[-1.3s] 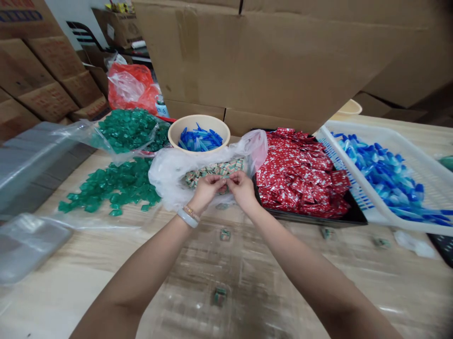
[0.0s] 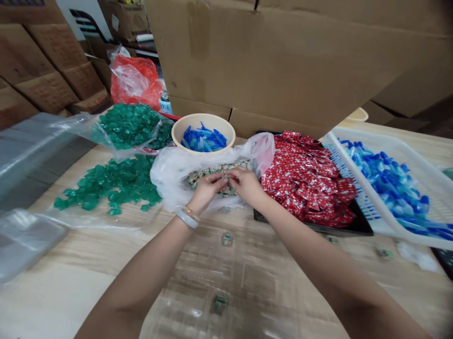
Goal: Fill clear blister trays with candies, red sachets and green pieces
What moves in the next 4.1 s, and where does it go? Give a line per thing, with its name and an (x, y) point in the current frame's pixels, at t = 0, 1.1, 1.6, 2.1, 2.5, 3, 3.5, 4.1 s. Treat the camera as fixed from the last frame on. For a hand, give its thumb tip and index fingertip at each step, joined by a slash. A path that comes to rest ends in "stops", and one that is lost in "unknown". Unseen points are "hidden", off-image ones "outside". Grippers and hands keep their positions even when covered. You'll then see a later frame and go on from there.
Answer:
small stack of green-and-cream candies: (226, 176) (226, 175) (227, 175) (303, 217) (408, 276) (438, 312) (442, 318) (439, 317)
left hand: (229, 180)/(230, 175) (230, 180)/(232, 177) (228, 177)/(229, 171) (236, 168)/(236, 169) (414, 281)/(412, 271) (440, 330)/(442, 335) outside/(446, 326) (443, 317)/(440, 320)
right hand: (231, 179)/(223, 175) (233, 177)/(228, 177) (230, 178)/(226, 173) (230, 174)/(226, 169) (407, 279)/(392, 267) (442, 318)/(424, 307) (448, 317)/(439, 314) (442, 318)/(432, 312)

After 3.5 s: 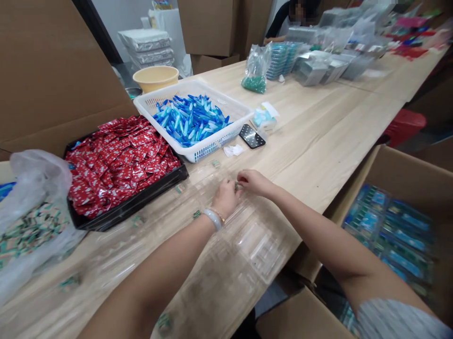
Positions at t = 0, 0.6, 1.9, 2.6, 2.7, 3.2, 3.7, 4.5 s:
left hand: (239, 191)/(239, 189) (236, 186)/(239, 187) (44, 225)/(47, 218) (26, 229)/(35, 226) (27, 230)/(37, 224) (17, 231)/(25, 228) (21, 235)/(31, 231) (22, 232)/(29, 227)
right hand: (241, 182)/(239, 184) (242, 184)/(239, 185) (52, 212)/(57, 213) (43, 215)/(40, 215) (39, 219)/(39, 221) (37, 218)/(37, 224) (49, 232)/(47, 230) (42, 221)/(38, 223)

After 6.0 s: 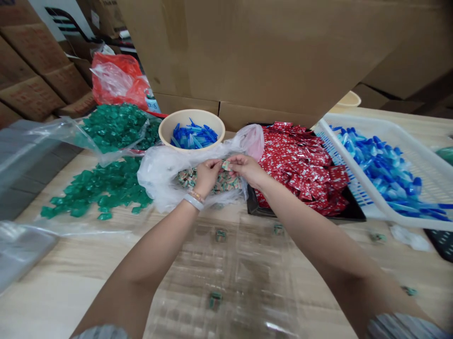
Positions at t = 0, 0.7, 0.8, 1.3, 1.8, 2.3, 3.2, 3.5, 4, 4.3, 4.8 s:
small stack of green-and-cream candies: (226, 166) (223, 165) (225, 165) (225, 166) (218, 156) outside outside outside hidden hidden hidden
left hand: (222, 163)/(225, 163) (221, 164)/(222, 163) (223, 164)/(224, 162) (224, 164)/(227, 163) (224, 161)/(222, 155) (313, 208)/(311, 200) outside outside (213, 174)/(213, 175) (208, 169)/(210, 161) (205, 164)/(206, 166)
right hand: (228, 166)/(228, 163) (229, 168)/(228, 170) (227, 167)/(227, 169) (229, 167)/(231, 169) (216, 157)/(217, 164) outside outside outside (258, 179)/(258, 192) (222, 166)/(220, 167) (216, 168)/(214, 165)

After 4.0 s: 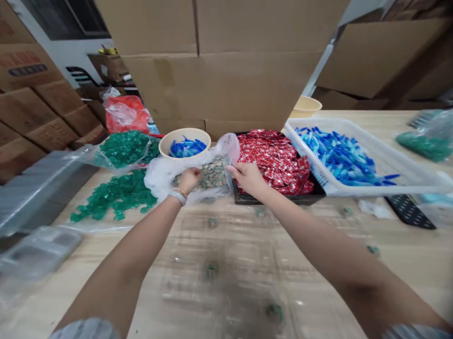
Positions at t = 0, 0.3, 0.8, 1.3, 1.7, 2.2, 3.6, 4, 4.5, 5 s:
left hand: (202, 174)/(202, 175) (199, 172)/(200, 166) (196, 168)/(198, 170) (201, 169)/(203, 169) (204, 170)/(202, 171) (204, 170)/(203, 170) (202, 169)/(203, 172) (201, 172)/(202, 172) (207, 165)/(206, 166) (209, 170)/(210, 169)
right hand: (229, 169)/(232, 179) (210, 168)/(208, 170) (205, 170)/(204, 168) (204, 168)/(205, 168) (208, 170)/(207, 168) (207, 172)/(209, 177) (209, 169)/(210, 173) (211, 173)/(209, 174) (211, 168)/(212, 170) (211, 169)/(211, 169)

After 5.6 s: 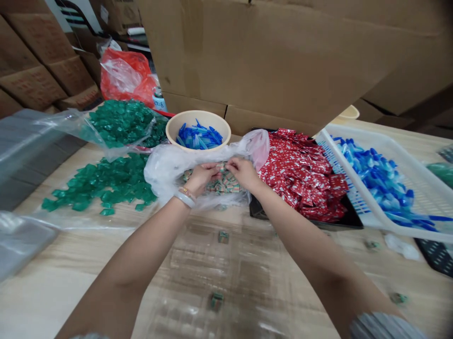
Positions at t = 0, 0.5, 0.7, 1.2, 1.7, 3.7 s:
small stack of green-and-cream candies: (222, 168) (228, 166) (227, 166) (225, 166) (219, 168) outside

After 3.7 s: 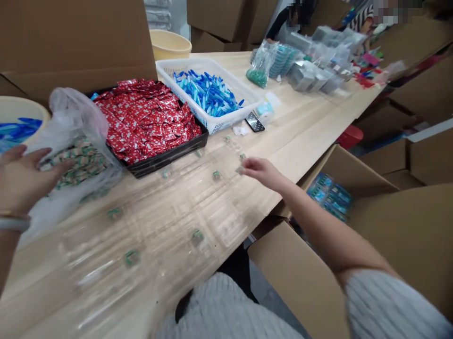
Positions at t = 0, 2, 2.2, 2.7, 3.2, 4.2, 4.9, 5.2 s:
small stack of green-and-cream candies: (241, 170) hidden hidden (239, 203) stops
red-and-white sachet: hidden hidden hidden hidden (172, 130) (231, 125) (236, 165) (236, 165)
red-and-white sachet: hidden hidden hidden hidden (167, 124) (218, 122) (227, 143) (229, 144)
red-and-white sachet: hidden hidden hidden hidden hidden (111, 120) (183, 161) (188, 165)
red-and-white sachet: hidden hidden hidden hidden hidden (106, 120) (187, 166) (137, 175)
left hand: (79, 158)/(70, 150) outside outside (134, 126)/(122, 122) (123, 128)/(120, 123) (131, 127)/(137, 132) (191, 166)/(191, 166) (142, 177)/(138, 184)
right hand: (235, 171)/(237, 173) outside outside/(6, 170) (150, 132)/(146, 116) (161, 117)/(164, 112) (223, 117)/(224, 114) (222, 145)/(221, 133) (225, 145)/(225, 141)

